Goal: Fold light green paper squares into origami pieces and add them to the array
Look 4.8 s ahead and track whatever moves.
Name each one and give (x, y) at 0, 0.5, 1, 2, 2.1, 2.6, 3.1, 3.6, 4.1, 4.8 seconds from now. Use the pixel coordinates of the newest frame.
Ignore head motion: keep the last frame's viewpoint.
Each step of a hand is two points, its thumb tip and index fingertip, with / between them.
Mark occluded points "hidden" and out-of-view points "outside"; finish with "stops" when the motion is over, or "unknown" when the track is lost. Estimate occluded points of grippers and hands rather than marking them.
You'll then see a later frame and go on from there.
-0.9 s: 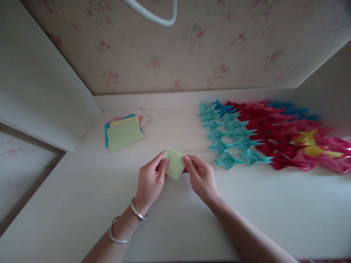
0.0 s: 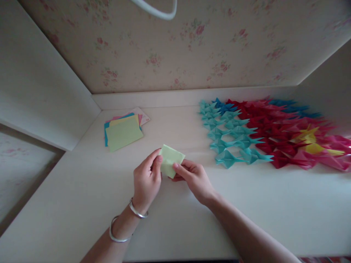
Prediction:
light green folded origami paper: (171, 160) (171, 159) (179, 154) (178, 160) (179, 161) (180, 159) (165, 151) (165, 151) (173, 154) (173, 154)
left hand: (160, 158)/(161, 150) (160, 157)/(162, 151) (178, 166)/(174, 151) (186, 178)/(171, 145) (188, 180)/(172, 145) (182, 176)/(172, 147) (165, 158)/(162, 147) (166, 156)/(170, 162) (176, 163)/(178, 171) (175, 163)/(177, 172)
right hand: (173, 164)/(170, 171) (169, 171)/(169, 178) (179, 165)/(174, 162) (187, 160)/(185, 148) (189, 161)/(186, 148) (188, 159)/(188, 149) (185, 167)/(178, 159) (178, 171)/(176, 168) (184, 160)/(184, 165) (184, 157)/(183, 161)

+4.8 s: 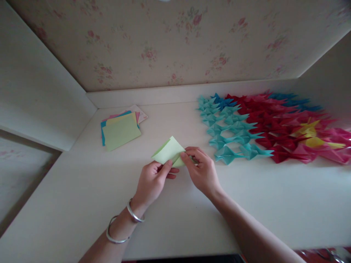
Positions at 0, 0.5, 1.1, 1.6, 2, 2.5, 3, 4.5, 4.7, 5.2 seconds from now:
left hand: (174, 161)/(176, 170) (176, 163)/(177, 167) (169, 155)/(171, 161) (166, 158)/(166, 156) (170, 161)/(173, 157) (170, 157)/(162, 144) (173, 158)/(166, 147) (167, 158)/(167, 154) (167, 157)/(166, 154) (175, 163)/(176, 162)
right hand: (183, 154)/(182, 158) (183, 154)/(184, 158) (184, 155)/(182, 157) (186, 152)/(184, 155) (187, 151)/(187, 155) (185, 153)/(187, 154) (185, 152)/(188, 151) (185, 153)/(183, 156) (184, 154)/(180, 156) (188, 151)/(188, 152)

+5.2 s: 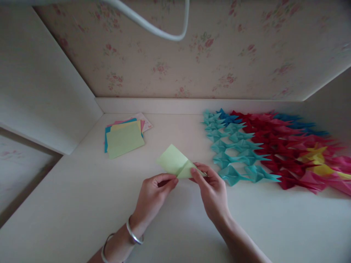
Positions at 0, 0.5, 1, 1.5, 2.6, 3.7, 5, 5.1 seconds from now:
light green folded origami paper: (176, 162) (175, 164) (175, 165) (173, 171) (171, 170) (179, 170) (179, 166) (179, 166)
left hand: (179, 181)/(179, 179) (177, 181)/(178, 181) (177, 179)/(162, 174) (180, 180)/(183, 186) (180, 177)/(180, 181) (168, 174)/(172, 163) (169, 183)/(173, 181) (170, 182)/(173, 179)
right hand: (193, 169)/(192, 169) (192, 168)/(193, 173) (193, 169)/(197, 169) (190, 171)/(194, 170) (192, 169)/(187, 176) (186, 177)/(183, 175) (190, 177)/(187, 185) (190, 176)/(189, 183)

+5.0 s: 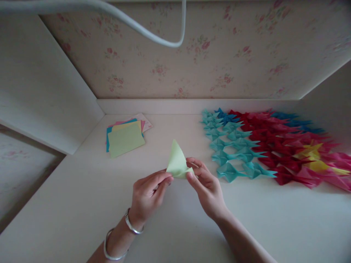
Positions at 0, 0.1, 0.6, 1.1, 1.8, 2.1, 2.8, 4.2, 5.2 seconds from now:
light green folded origami paper: (178, 163) (179, 163) (180, 164) (181, 167) (179, 171) (179, 172) (181, 177) (178, 167) (183, 171)
left hand: (169, 179)/(172, 177) (170, 178)/(172, 175) (174, 174)/(176, 168) (175, 175)/(178, 173) (172, 172)/(173, 171) (169, 171)/(169, 168) (178, 177)/(174, 193) (179, 178)/(177, 183) (180, 178)/(178, 193)
right hand: (189, 173)/(186, 181) (189, 172)/(188, 179) (189, 170)/(189, 172) (189, 169)/(192, 168) (184, 170)/(178, 170) (183, 172)/(177, 176) (182, 173)/(179, 179) (177, 175)/(175, 190) (203, 160)/(196, 164)

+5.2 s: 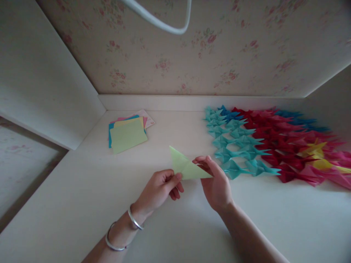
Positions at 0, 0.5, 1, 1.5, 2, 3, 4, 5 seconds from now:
light green folded origami paper: (186, 167) (193, 181) (190, 196) (180, 180) (182, 171) (184, 171) (186, 173) (186, 176)
left hand: (184, 174)/(181, 189) (188, 180)/(185, 197) (186, 180)/(178, 194) (176, 166)/(176, 173) (186, 179)/(181, 170) (186, 179)/(185, 171) (186, 181)/(187, 170) (183, 179)/(185, 167)
right hand: (208, 156)/(200, 160) (194, 168)/(184, 169) (189, 166)/(187, 176) (186, 170)/(179, 169) (185, 173)/(181, 163) (186, 172)/(183, 163) (184, 175)/(184, 164) (190, 172)/(184, 164)

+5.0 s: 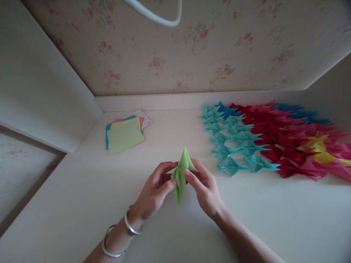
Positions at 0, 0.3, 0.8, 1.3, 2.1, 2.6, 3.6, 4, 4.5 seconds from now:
light green folded origami paper: (182, 175) (187, 174) (184, 181) (184, 189) (175, 185) (177, 171) (176, 170) (182, 186) (183, 186)
left hand: (178, 178)/(180, 166) (186, 189)/(182, 169) (175, 170)/(176, 169) (176, 173)/(179, 173) (174, 170)/(172, 163) (170, 167)/(170, 161) (171, 173)/(172, 161) (175, 184)/(182, 173) (176, 190)/(182, 178)
right hand: (185, 171)/(180, 163) (185, 172)/(183, 166) (184, 175)/(182, 179) (186, 182)/(178, 179) (189, 183)/(171, 178) (187, 171)/(180, 165) (188, 173)/(184, 164) (188, 180)/(183, 177) (188, 181)/(183, 180)

